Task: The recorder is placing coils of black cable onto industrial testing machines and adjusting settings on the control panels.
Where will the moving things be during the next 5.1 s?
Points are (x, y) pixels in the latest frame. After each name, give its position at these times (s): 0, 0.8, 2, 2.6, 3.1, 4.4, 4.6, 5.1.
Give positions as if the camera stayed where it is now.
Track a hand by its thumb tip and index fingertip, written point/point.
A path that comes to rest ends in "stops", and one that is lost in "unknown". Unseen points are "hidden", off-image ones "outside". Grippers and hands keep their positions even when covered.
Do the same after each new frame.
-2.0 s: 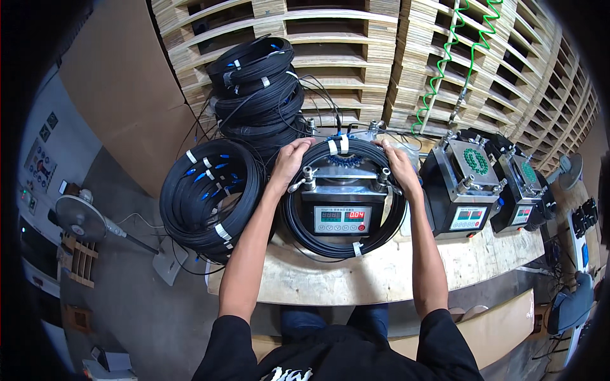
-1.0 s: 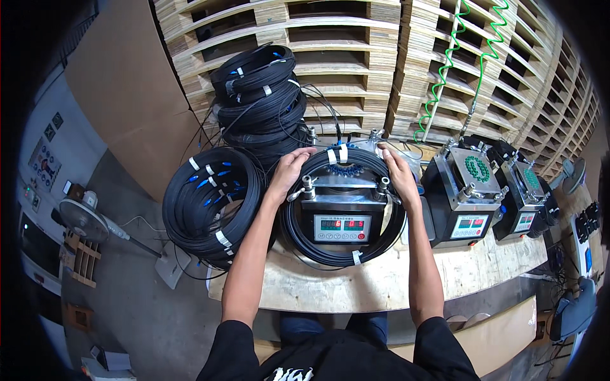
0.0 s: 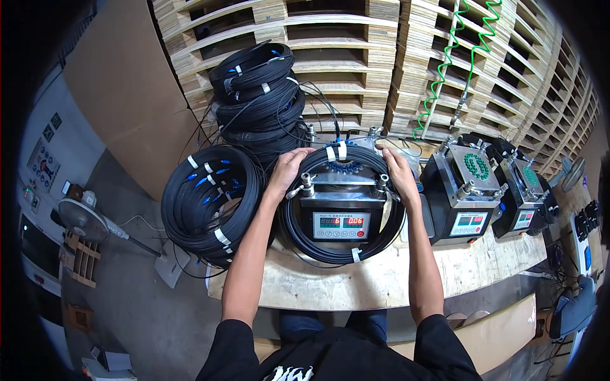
left hand: (304, 152)/(316, 153) (303, 152)/(314, 150) (302, 151)/(314, 150) (300, 150)/(311, 145) (302, 150)/(312, 148) (304, 152)/(312, 149) (302, 151)/(306, 143) (304, 151)/(308, 145)

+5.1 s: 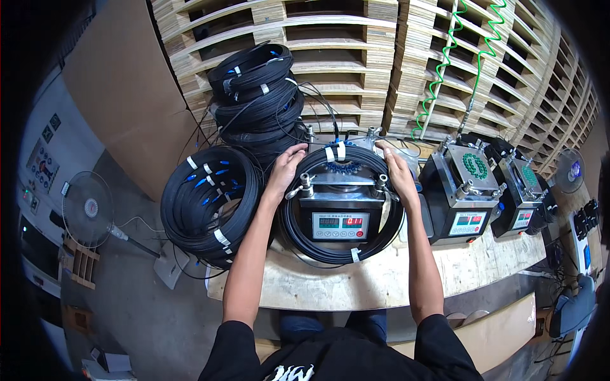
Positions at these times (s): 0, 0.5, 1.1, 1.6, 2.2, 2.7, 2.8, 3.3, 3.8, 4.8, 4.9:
left hand: (303, 152)/(307, 146) (301, 153)/(308, 150) (302, 149)/(308, 146) (297, 146)/(307, 147) (300, 148)/(313, 152) (302, 149)/(313, 151) (303, 148)/(313, 150) (307, 142)/(312, 143) (289, 139)/(299, 143) (298, 134)/(319, 148) (295, 133)/(318, 146)
right hand: (386, 150)/(378, 144) (386, 149)/(380, 142) (386, 150)/(380, 143) (384, 150)/(375, 146) (384, 150)/(375, 150) (387, 150)/(377, 148) (385, 151)/(376, 148) (391, 153)/(380, 152) (379, 135)/(365, 148) (388, 140)/(373, 144) (385, 140)/(372, 147)

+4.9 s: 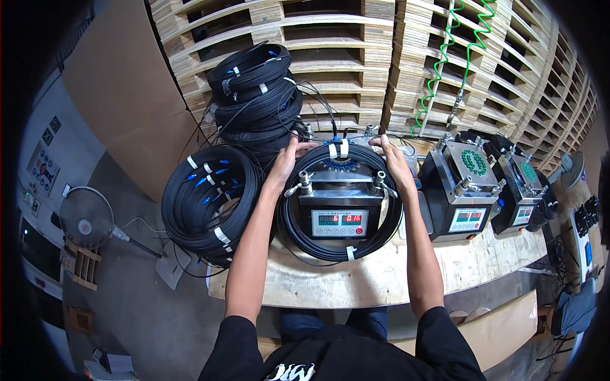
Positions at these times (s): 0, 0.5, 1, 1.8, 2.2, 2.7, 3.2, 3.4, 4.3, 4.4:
left hand: (293, 132)/(317, 144) (288, 133)/(309, 143) (289, 134)/(307, 143) (283, 129)/(286, 132) (295, 129)/(296, 128) (289, 130)/(293, 133) (301, 130)/(294, 130) (296, 125)/(292, 128) (297, 121)/(297, 126) (296, 121)/(298, 127)
right hand: (383, 137)/(370, 145) (388, 137)/(368, 146) (386, 135)/(367, 144) (379, 127)/(363, 148) (391, 130)/(380, 149) (378, 123)/(368, 142) (386, 127)/(375, 144) (383, 127)/(374, 144) unknown

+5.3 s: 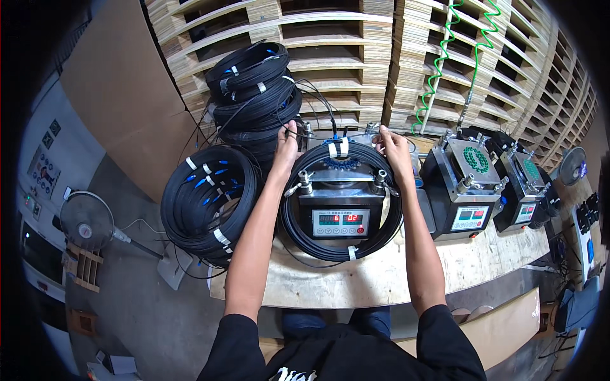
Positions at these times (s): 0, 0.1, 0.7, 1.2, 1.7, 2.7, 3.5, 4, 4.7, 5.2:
left hand: (292, 119)/(291, 124) (291, 120)/(290, 126) (293, 121)/(287, 119) (294, 121)/(296, 121) (281, 123)/(287, 125) (292, 124)/(297, 125) (296, 124)/(285, 120) (294, 123)/(274, 122) (290, 124)/(281, 121) (293, 127)/(286, 122)

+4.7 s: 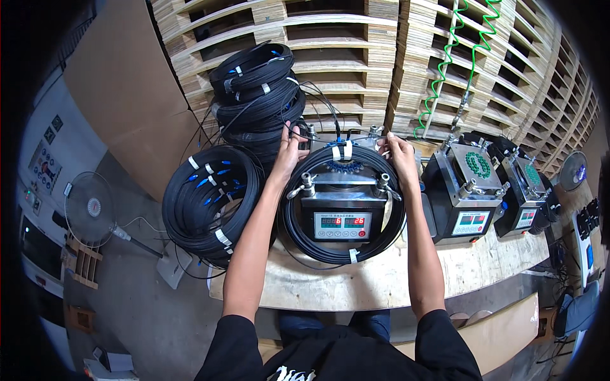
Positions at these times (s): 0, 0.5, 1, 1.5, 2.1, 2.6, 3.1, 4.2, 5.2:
left hand: (294, 126)/(284, 123) (297, 129)/(289, 124) (298, 128)/(294, 125) (296, 126)/(305, 128) (293, 128)/(302, 130) (299, 132)/(309, 136) (307, 133)/(310, 129) (311, 138)/(308, 127) (314, 140)/(303, 124)
right hand: (390, 134)/(378, 146) (391, 134)/(379, 148) (384, 135)/(379, 148) (396, 131)/(380, 144) (398, 130)/(380, 150) (389, 132)/(378, 155) (389, 133)/(386, 158) stops

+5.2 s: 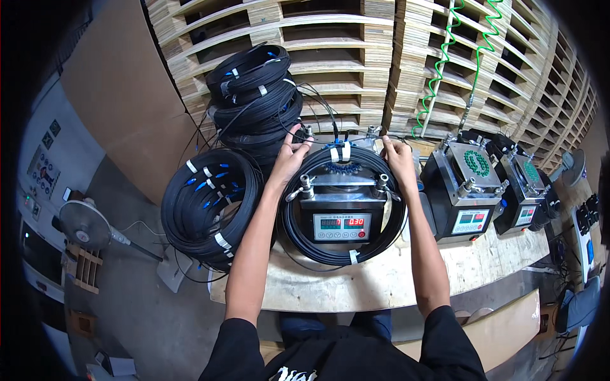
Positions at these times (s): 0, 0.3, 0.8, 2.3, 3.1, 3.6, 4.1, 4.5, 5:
metal clamp lever: (295, 193) (295, 193) (295, 193) (295, 193) (295, 193) (295, 193) (294, 193) (296, 193) (309, 193)
left hand: (310, 141)/(298, 126) (306, 142)/(300, 130) (299, 146)/(298, 134) (289, 133)/(291, 131) (303, 121)/(304, 125) (302, 121)/(315, 132) (296, 208)/(291, 196) (294, 198)/(281, 199) (316, 200)/(306, 200)
right hand: (382, 135)/(384, 155) (385, 104)/(392, 121) (375, 127)/(371, 130) (361, 127)/(352, 129) (382, 152)/(375, 147) (388, 151)/(384, 147) (393, 191)/(397, 191) stops

